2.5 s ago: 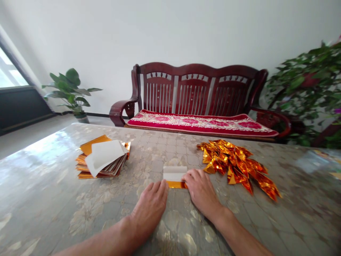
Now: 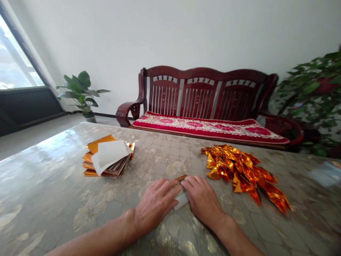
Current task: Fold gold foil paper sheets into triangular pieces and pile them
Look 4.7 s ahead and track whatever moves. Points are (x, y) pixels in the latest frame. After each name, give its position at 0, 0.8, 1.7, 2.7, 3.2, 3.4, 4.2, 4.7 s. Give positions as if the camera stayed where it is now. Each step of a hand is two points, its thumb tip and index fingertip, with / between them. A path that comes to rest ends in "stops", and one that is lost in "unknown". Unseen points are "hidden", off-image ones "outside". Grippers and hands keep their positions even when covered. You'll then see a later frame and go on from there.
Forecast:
gold foil paper sheet with white backing: (180, 194) (178, 186) stops
left hand: (177, 201)/(182, 188) (172, 189)/(173, 190) (169, 182)/(166, 186) (169, 182)/(167, 185) (165, 180)/(164, 184) (164, 178)/(162, 182) (162, 178)/(162, 176) (167, 179)/(168, 179)
right hand: (189, 189)/(182, 186) (186, 188)/(184, 189) (188, 181)/(189, 185) stops

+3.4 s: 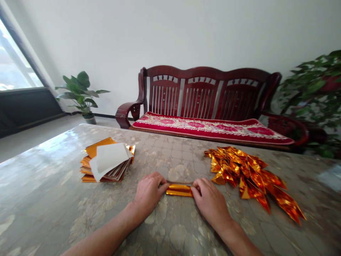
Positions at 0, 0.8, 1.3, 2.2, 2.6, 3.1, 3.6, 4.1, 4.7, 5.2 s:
left hand: (166, 184)/(165, 188) (165, 183)/(164, 181) (170, 185)/(170, 185) (175, 205)/(182, 194) (175, 206)/(182, 195) (164, 205)/(174, 192) (168, 205)/(175, 194) (163, 189)/(174, 189) stops
right hand: (195, 186)/(195, 191) (195, 185)/(195, 191) (193, 186)/(193, 189) (194, 187)/(191, 189) (187, 190)/(191, 188) (192, 189)/(192, 188) (188, 194)/(183, 190) (193, 191)/(187, 187) (187, 196)/(181, 193) (185, 196)/(182, 196)

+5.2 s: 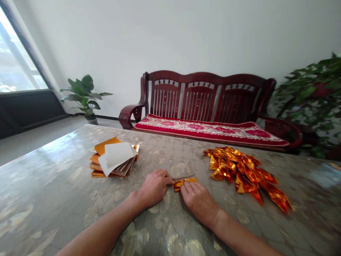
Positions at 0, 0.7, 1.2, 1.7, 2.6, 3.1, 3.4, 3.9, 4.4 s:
left hand: (166, 184)/(177, 184) (176, 185)/(173, 188) (173, 183)/(174, 185) (171, 181)/(173, 178) (171, 179)/(171, 181) (171, 179)/(172, 182) (172, 181)/(172, 182) (171, 180)/(171, 182) (169, 180)/(169, 176)
right hand: (186, 190)/(183, 190) (186, 187)/(184, 190) (179, 182)/(180, 186) (181, 181)/(181, 185) stops

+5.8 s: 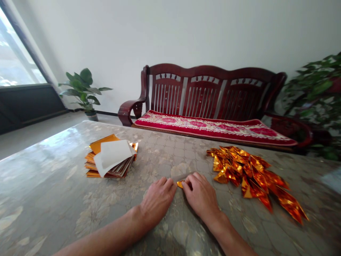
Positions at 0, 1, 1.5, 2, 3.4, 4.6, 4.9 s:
left hand: (173, 194)/(176, 191) (172, 194)/(175, 191) (171, 195)/(179, 187) (173, 194)/(178, 190) (170, 194)/(177, 187) (178, 196)/(183, 192) (176, 195)/(183, 190)

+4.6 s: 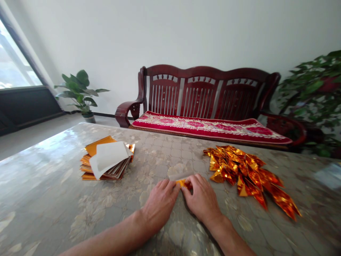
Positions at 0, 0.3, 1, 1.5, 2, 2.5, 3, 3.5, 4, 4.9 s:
gold foil paper sheet with white backing: (181, 183) (181, 183) (181, 181) (180, 182) (181, 182) (180, 180) (183, 184) (184, 184) (185, 183) (187, 190)
left hand: (174, 196)/(179, 192) (173, 195)/(180, 190) (173, 196)/(181, 189) (175, 195)/(181, 190) (175, 193)/(179, 189) (173, 191)/(178, 189) (178, 204)/(182, 201) (181, 201)/(181, 202) (186, 197)/(184, 197) (189, 206)/(189, 203)
right hand: (185, 185)/(187, 186) (185, 186)/(187, 190) (188, 182)/(188, 191) (188, 184)/(187, 186) (185, 182)/(185, 184) (185, 184)/(182, 186) (189, 186)/(181, 187) (192, 178)/(191, 175) (191, 176)/(190, 176) (188, 177)/(187, 175)

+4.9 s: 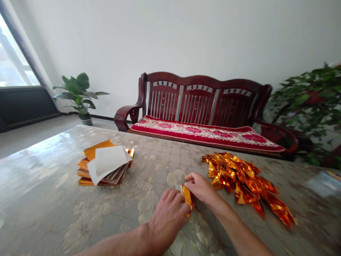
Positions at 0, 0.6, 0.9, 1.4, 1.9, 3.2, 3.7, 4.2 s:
gold foil paper sheet with white backing: (186, 197) (187, 200) (182, 206) (183, 211) (182, 211) (184, 206) (181, 204) (180, 204)
left hand: (188, 214)/(188, 211) (188, 211)/(189, 210) (172, 186)/(177, 186) (178, 192)/(180, 195) (177, 191)/(178, 200) (179, 191)/(179, 192) (175, 188)/(176, 190) (171, 187)/(174, 187)
right hand: (187, 184)/(186, 181) (185, 187)/(184, 190) (185, 186)/(184, 190) (183, 188)/(185, 194) (185, 188)/(184, 196) (181, 186)/(180, 183) (182, 190)/(183, 192) (182, 188)/(179, 191)

